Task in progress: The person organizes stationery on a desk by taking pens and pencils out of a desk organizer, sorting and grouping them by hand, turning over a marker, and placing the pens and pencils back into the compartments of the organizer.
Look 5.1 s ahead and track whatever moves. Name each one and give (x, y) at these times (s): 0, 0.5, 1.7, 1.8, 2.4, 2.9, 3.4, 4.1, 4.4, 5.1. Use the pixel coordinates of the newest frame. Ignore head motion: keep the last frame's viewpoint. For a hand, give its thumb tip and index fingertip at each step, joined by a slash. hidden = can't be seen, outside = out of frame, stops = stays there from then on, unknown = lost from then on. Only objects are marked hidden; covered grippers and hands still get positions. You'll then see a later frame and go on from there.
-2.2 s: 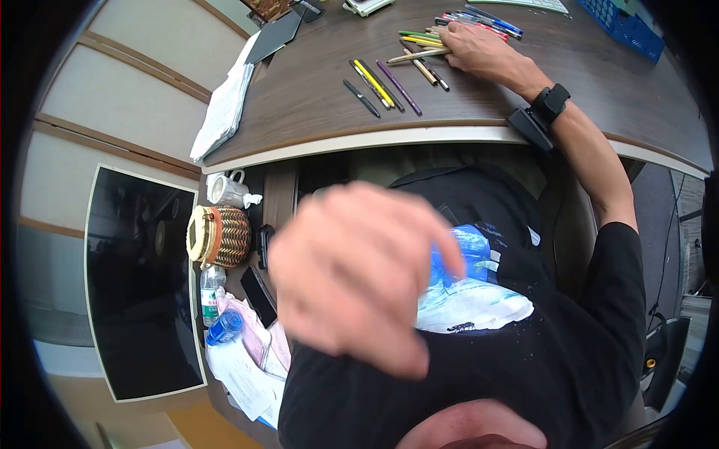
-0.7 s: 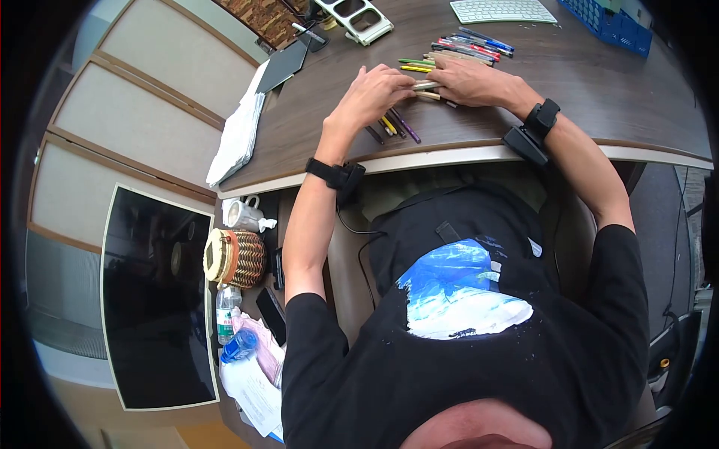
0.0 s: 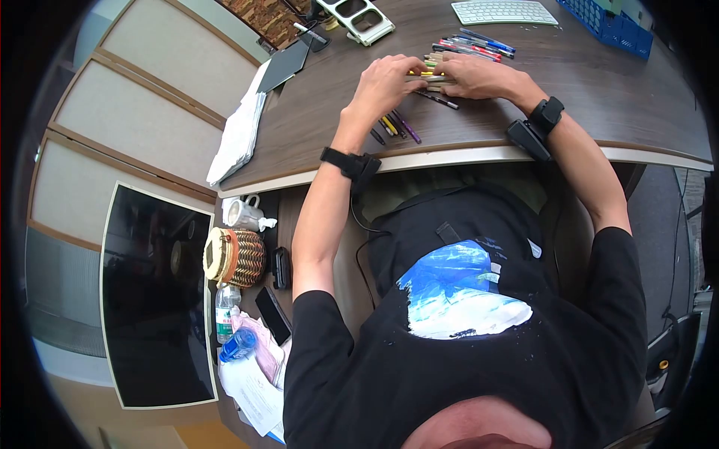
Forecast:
bunch of short natural wood pencils: (435, 81) (432, 75) (457, 63) (457, 63) (457, 63) (457, 63) (457, 63) (457, 63) (443, 56) (443, 64)
green pencil: (448, 70) (448, 70) (448, 70) (448, 70) (448, 70) (448, 70) (448, 70) (435, 55) (452, 79) (447, 83)
left hand: (423, 82)/(422, 69) (412, 91)/(408, 82) (424, 70)/(425, 65) (424, 72)/(423, 65) (420, 67)/(417, 64) (418, 65)/(421, 61) (411, 63)/(413, 55) (404, 61)/(406, 57) (421, 77)/(426, 71) (419, 83)/(428, 73)
right hand: (444, 88)/(441, 77) (446, 87)/(443, 70) (449, 12)/(451, 2) (446, 20)/(453, 16) (457, 9)/(461, 22) (443, 24)/(453, 31) (446, 37)/(458, 41) (447, 49)/(450, 44) (446, 65)/(449, 59) (450, 76)/(451, 64)

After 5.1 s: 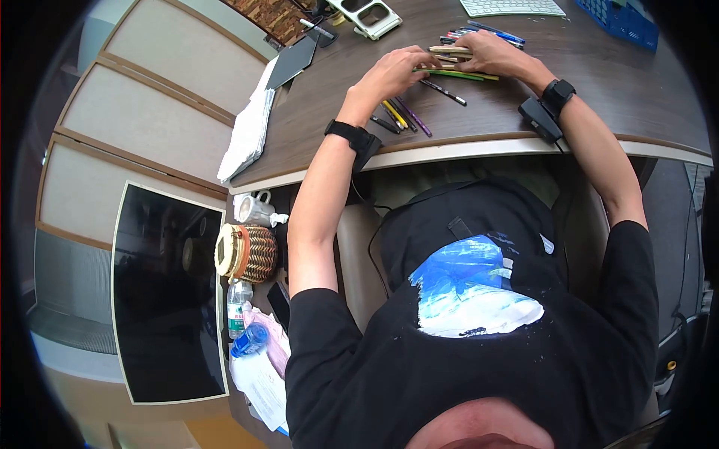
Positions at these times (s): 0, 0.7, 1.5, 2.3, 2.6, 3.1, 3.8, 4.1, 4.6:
slim black pen: (385, 123) (385, 123) (385, 123) (385, 123) (386, 122) (390, 119) (374, 92) (414, 66) (464, 27)
green pencil: (455, 74) (441, 81) (438, 85) (414, 90) (414, 90) (411, 89) (415, 94) stops
yellow pencil: (474, 75) (458, 79) (446, 82) (429, 87) (429, 87) (419, 86) (425, 92) stops
dark patterned pencil with eraser: (443, 91) (448, 85) (445, 90) (423, 94) (423, 94) (420, 94) (422, 101) stops
left hand: (427, 75)/(436, 65) (421, 78)/(431, 69) (427, 88)/(431, 77) (369, 105)/(375, 91) (378, 121)/(382, 110) (380, 115)/(382, 106) (368, 101)/(369, 91) (415, 73)/(415, 60) (408, 84)/(403, 70)
right hand: (458, 68)/(459, 56) (464, 65)/(467, 53) (456, 62)/(453, 39) (453, 56)/(452, 37) (447, 56)/(445, 38) (440, 100)/(437, 86) (423, 91)/(424, 77) (437, 70)/(433, 64) (476, 35)/(477, 32)

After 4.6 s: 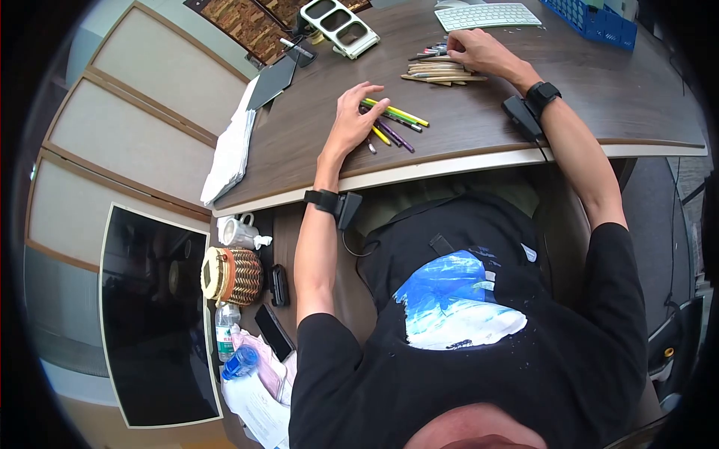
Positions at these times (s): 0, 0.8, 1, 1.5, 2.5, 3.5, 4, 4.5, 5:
bunch of red, blue and black pens: (438, 51) (438, 51) (438, 51) (438, 51) (438, 51) (440, 55) (425, 56) (439, 16) (424, 21)
slim black pen: (440, 45) (425, 50) (418, 57) (420, 56) (437, 29) hidden hidden hidden hidden
left hand: (386, 104)/(381, 91) (386, 104)/(381, 94) (385, 105)/(381, 95) (386, 105)/(383, 94) (432, 106)/(425, 97) (339, 103)/(337, 97) (341, 106)/(339, 100) stops
right hand: (452, 52)/(453, 49) (445, 47)/(449, 45) (442, 52)/(446, 54) (445, 53)/(446, 53) (456, 32)/(460, 32) (461, 64)/(461, 38) (476, 60)/(474, 51) (457, 23)/(463, 29) (445, 21)/(448, 26)

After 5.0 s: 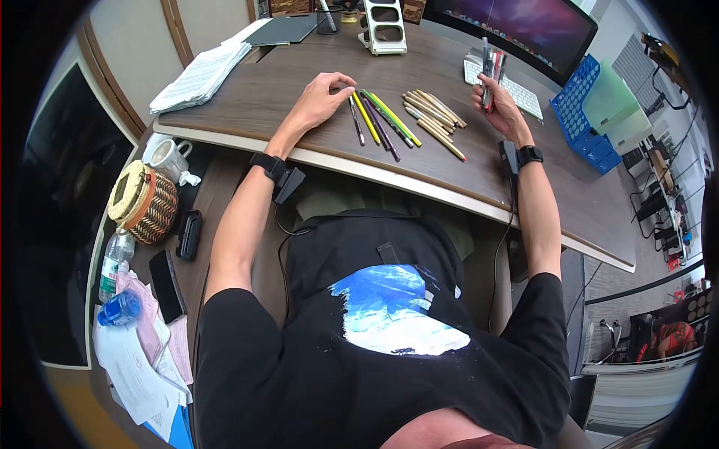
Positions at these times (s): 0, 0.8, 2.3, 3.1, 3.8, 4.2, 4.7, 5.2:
bunch of red, blue and black pens: (491, 72) (406, 70) (418, 62) stops
bunch of short natural wood pencils: (434, 117) (434, 117) (434, 117) (434, 117) (447, 121) (445, 124) (444, 132) (497, 83)
left hand: (353, 89)/(352, 84) (420, 41)/(397, 29) (352, 75)/(359, 79) (344, 76)/(352, 79) stops
right hand: (482, 77)/(480, 81) (404, 98)/(404, 96) (421, 71)/(415, 80) (479, 99)/(472, 109) (467, 169)/(461, 125) (470, 160)/(462, 130) (466, 158)/(463, 136) (478, 102)/(489, 98)

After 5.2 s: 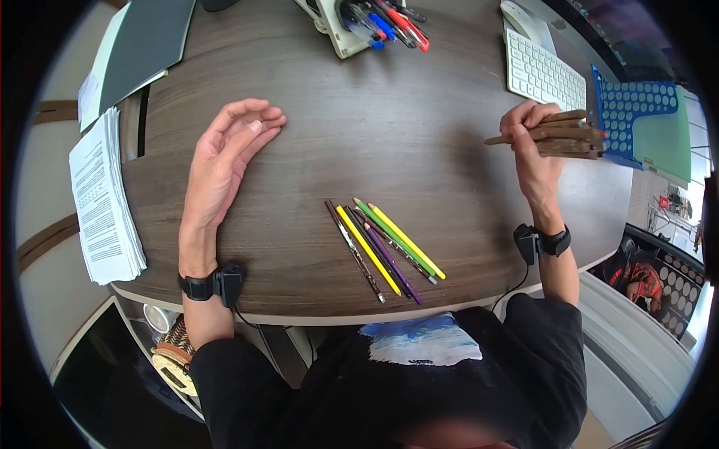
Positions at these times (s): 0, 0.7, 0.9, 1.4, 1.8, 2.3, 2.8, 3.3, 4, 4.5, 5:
bunch of short natural wood pencils: (557, 135) (509, 51) outside outside outside stops
bunch of long yellow, purple and dark pencils: (382, 249) (382, 249) (382, 249) (382, 249) (382, 249) (382, 249) (398, 201) (413, 179) (429, 158) (517, 124) outside
green pencil: (394, 237) (394, 237) (394, 237) (394, 237) (394, 237) (394, 237) (405, 185) (424, 171) hidden hidden hidden
yellow pencil: (408, 240) (408, 240) (408, 240) (408, 240) (408, 240) (408, 240) (411, 178) hidden hidden hidden hidden
right hand: (511, 128)/(528, 122) (480, 68)/(483, 71) (421, 13)/(431, 18) outside outside (393, 280)/(405, 205) (431, 223)/(410, 177) (444, 199)/(433, 169) (446, 184)/(448, 157) (493, 110)/(495, 114) (460, 29)/(473, 36)

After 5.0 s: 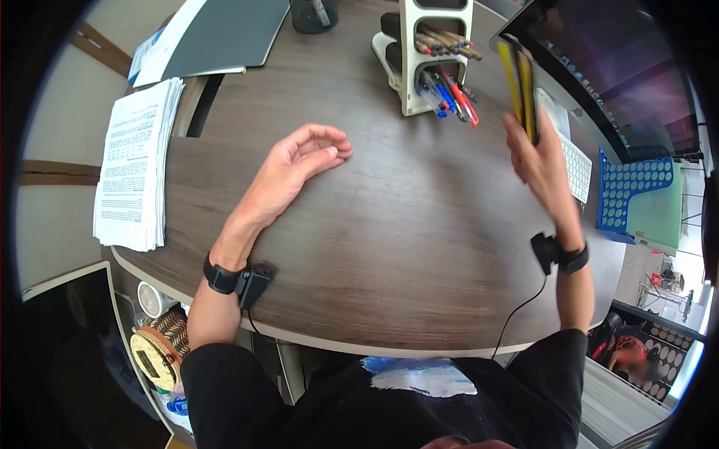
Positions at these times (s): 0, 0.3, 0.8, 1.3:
bunch of long yellow, purple and dark pencils: (520, 93) (484, 14) (459, 5) (475, 12)
right hand: (505, 118)/(512, 124) (501, 39)/(511, 30) (461, 24)/outside (487, 51)/(489, 13)

